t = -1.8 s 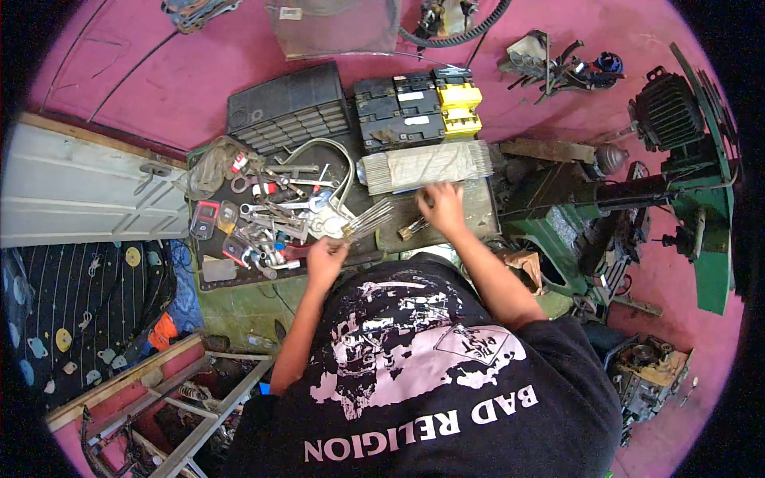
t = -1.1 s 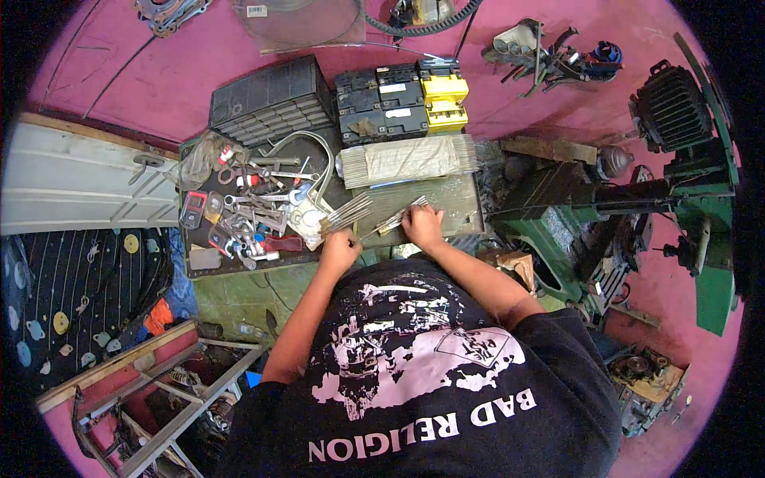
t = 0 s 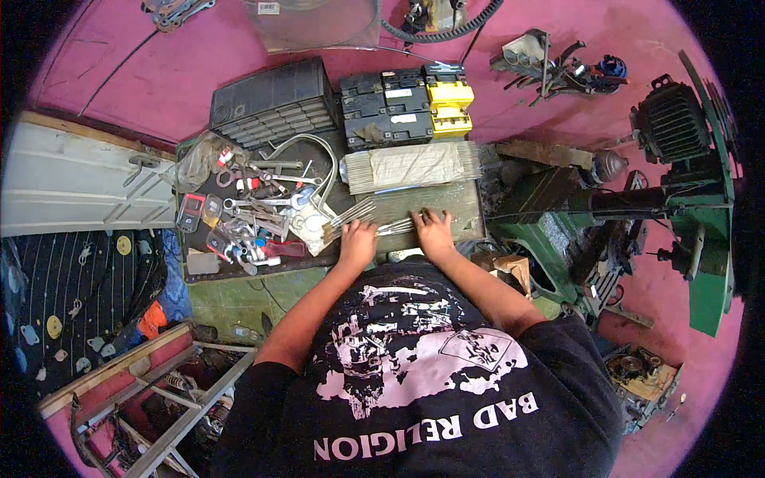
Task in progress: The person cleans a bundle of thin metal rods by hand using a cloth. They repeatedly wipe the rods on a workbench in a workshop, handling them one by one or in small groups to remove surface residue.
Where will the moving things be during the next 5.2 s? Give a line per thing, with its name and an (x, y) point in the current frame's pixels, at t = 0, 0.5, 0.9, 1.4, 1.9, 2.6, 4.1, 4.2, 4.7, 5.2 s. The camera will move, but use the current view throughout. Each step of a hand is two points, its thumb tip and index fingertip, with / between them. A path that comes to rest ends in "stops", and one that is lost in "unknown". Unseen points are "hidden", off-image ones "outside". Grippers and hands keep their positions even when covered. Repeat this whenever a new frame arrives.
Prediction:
small brown abrasive cloth: (372, 131) (372, 131) (372, 131) (378, 138) (308, 244) (306, 249) (372, 123) stops
thin metal rod: hidden (351, 220) (348, 218) (320, 224) (307, 230) (295, 241) (372, 235) (370, 234) (374, 232) (380, 231)
left hand: (379, 240)/(375, 228) (341, 241)/(338, 234) (333, 235)/(331, 232) (303, 230)/(300, 228) (299, 234)/(296, 234) (278, 239)/(280, 239) (347, 237)/(343, 236) (347, 236)/(343, 235) (355, 236)/(354, 235) (367, 228)/(361, 224)
right hand: (424, 229)/(415, 211) (372, 226)/(369, 220) (367, 221)/(367, 215) (377, 146)/(370, 139) (312, 240)/(302, 232) (310, 248)/(317, 245) (394, 233)/(405, 231) (394, 232)/(403, 231) (397, 230)/(403, 232) (394, 227)/(399, 223)

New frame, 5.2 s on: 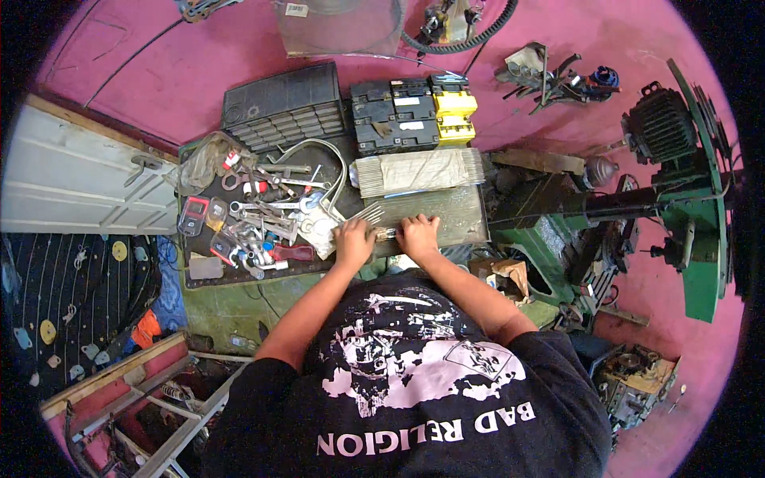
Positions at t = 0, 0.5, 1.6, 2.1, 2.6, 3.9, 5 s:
small brown abrasive cloth: (381, 129) (381, 129) (350, 172) (307, 247) (288, 254) (382, 135) (382, 135)
thin metal rod: hidden (361, 222) (320, 215) (303, 240) (286, 249) (353, 231) (386, 234)
left hand: (374, 232)/(367, 229) (351, 240)/(347, 235) (308, 224)/(299, 221) (298, 244)/(295, 244) (280, 248)/(278, 248) (329, 239)/(326, 238) (378, 231)/(373, 228)
right hand: (400, 231)/(404, 228) (383, 220)/(385, 218) (356, 185)/(346, 170) (305, 254)/(310, 243) (290, 255)/(294, 249) (395, 218)/(407, 214) (401, 230)/(405, 231)

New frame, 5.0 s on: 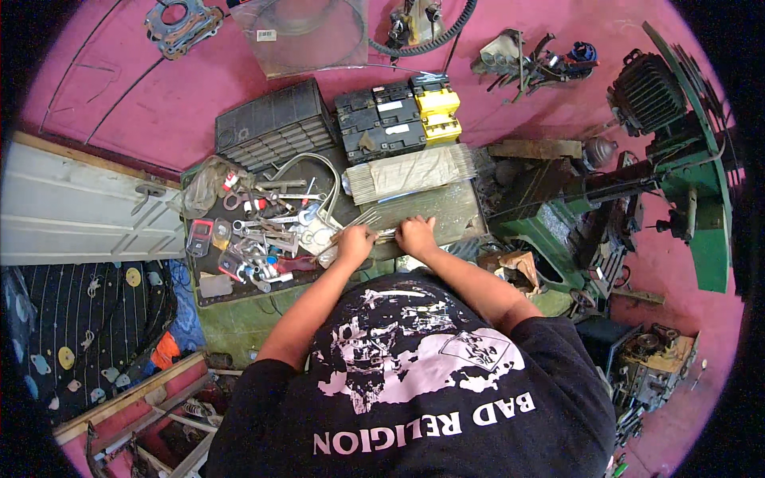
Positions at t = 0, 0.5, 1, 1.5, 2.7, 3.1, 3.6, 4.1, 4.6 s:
small brown abrasive cloth: (367, 142) (367, 142) (367, 142) (369, 145) (302, 262) (301, 255) (368, 139) stops
thin metal rod: hidden (352, 231) (344, 238) (303, 239) (301, 256) (295, 252) (327, 252) (360, 253) (372, 240)
left hand: (377, 236)/(371, 234) (335, 254)/(329, 248) (331, 251)/(325, 250) (291, 247)/(287, 244) (294, 256)/(293, 255) (278, 250)/(281, 249) (206, 296)/(207, 295) (339, 251)/(336, 250) (352, 241)/(347, 241)
right hand: (400, 233)/(404, 234) (381, 220)/(377, 216) (363, 233)/(355, 227) (377, 149)/(370, 141) (306, 260)/(302, 257) (310, 254)/(313, 253) (381, 144)/(373, 133) (404, 237)/(412, 233) (401, 239)/(405, 233)

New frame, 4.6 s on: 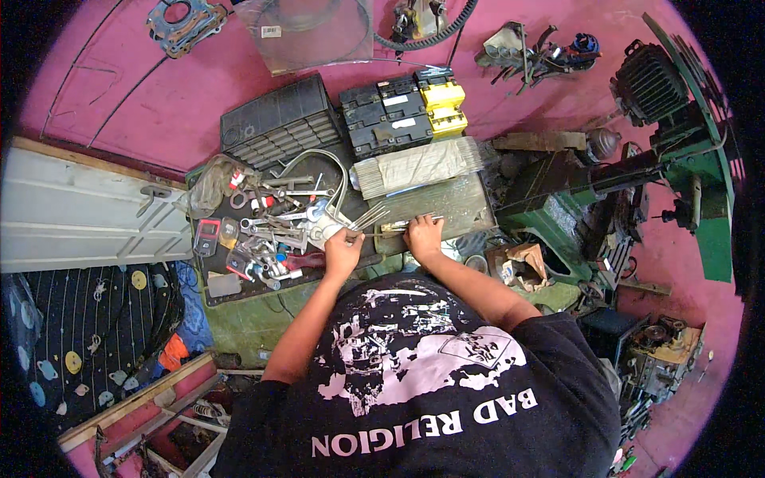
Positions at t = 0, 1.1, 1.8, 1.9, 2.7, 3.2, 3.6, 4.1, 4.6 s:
small brown abrasive cloth: (373, 135) (373, 135) (373, 135) (373, 135) (373, 135) (373, 135) (378, 141) (317, 253) (314, 247)
thin metal rod: hidden hidden hidden hidden hidden (359, 231) (326, 239) (311, 235) (308, 241)
left hand: (362, 236)/(356, 237) (363, 234)/(359, 235) (394, 229)/(387, 219) (392, 230)/(381, 218) (374, 239)/(366, 229) (348, 243)/(345, 239) (306, 251)/(302, 247) (307, 240)/(303, 236) (293, 242)/(294, 242)
right hand: (409, 233)/(414, 227) (411, 230)/(416, 228) (413, 229)/(416, 219) (429, 223)/(435, 211) (422, 229)/(416, 210) (377, 221)/(377, 219) (392, 144)/(389, 141) (318, 245)/(315, 240) (321, 247)/(321, 242)

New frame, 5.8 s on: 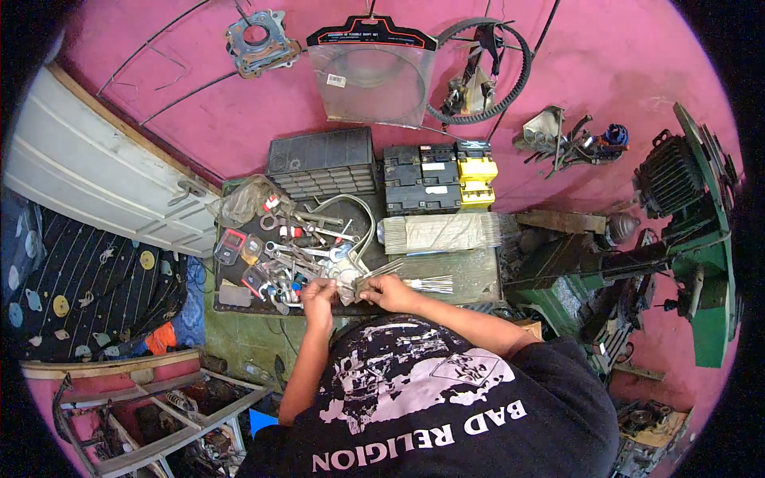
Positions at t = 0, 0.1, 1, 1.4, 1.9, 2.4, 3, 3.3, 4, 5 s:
small brown abrasive cloth: (363, 289) (363, 294) (407, 192) (407, 192) (407, 192) (407, 192) (407, 192) (407, 192) (407, 193) (354, 292)
thin metal rod: (345, 287) (334, 288) (388, 290) (399, 288) (405, 282) (413, 281) hidden hidden hidden hidden
thin metal rod: hidden hidden hidden hidden hidden hidden (387, 274) (380, 276) (362, 275) (348, 289)
left hand: (332, 281)/(330, 283) (310, 281)/(308, 282) (364, 298)/(365, 292) (375, 289)/(377, 285) (387, 280)/(388, 276) (407, 285)/(402, 280) (366, 286)/(362, 280) (367, 283)/(362, 277) (345, 280)/(344, 277) (342, 290)/(340, 290)
right hand: (363, 294)/(367, 293) (365, 297)/(366, 295) (429, 282)/(436, 280) (427, 285)/(431, 286) (430, 281)/(435, 283) (423, 283)/(428, 286) (413, 265)/(411, 261) (405, 268)/(407, 269) (414, 219)/(404, 206) (348, 294)/(350, 294)

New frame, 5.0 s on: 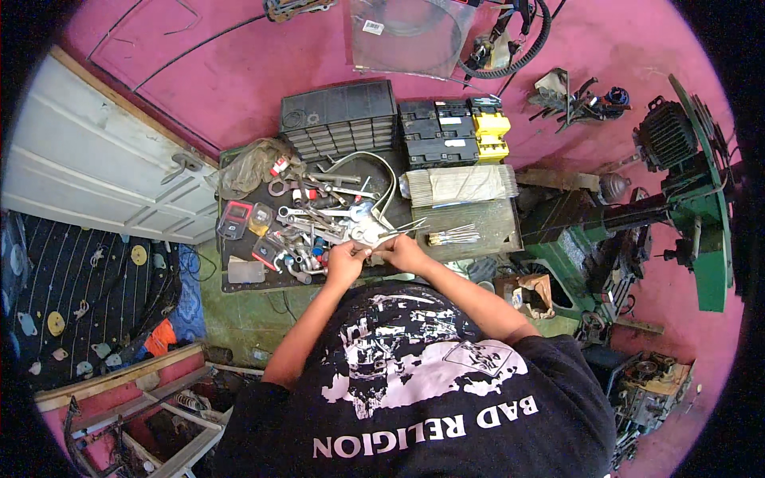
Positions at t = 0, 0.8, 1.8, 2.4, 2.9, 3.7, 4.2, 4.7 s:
small brown abrasive cloth: (381, 251) (424, 208) (433, 147) (433, 147) (433, 147) (433, 147) (435, 145) (373, 241)
thin metal rod: (374, 249) (249, 230) (420, 239) (425, 237) (428, 237) hidden hidden hidden
thin metal rod: hidden hidden hidden hidden hidden (395, 233) (365, 236) (364, 225)
left hand: (368, 250)/(365, 250) (236, 248)/(237, 247) (403, 236)/(399, 237) (411, 238)/(407, 237) (425, 238)/(420, 235) (384, 253)/(380, 251) (349, 246)/(346, 243) (355, 231)/(353, 231)
right hand: (375, 254)/(376, 253) (426, 207)/(428, 206) (443, 241)/(448, 238) (444, 236)/(446, 238) (440, 238)/(443, 232) (414, 234)/(410, 234) (436, 161)/(431, 141) (374, 227)/(370, 226)

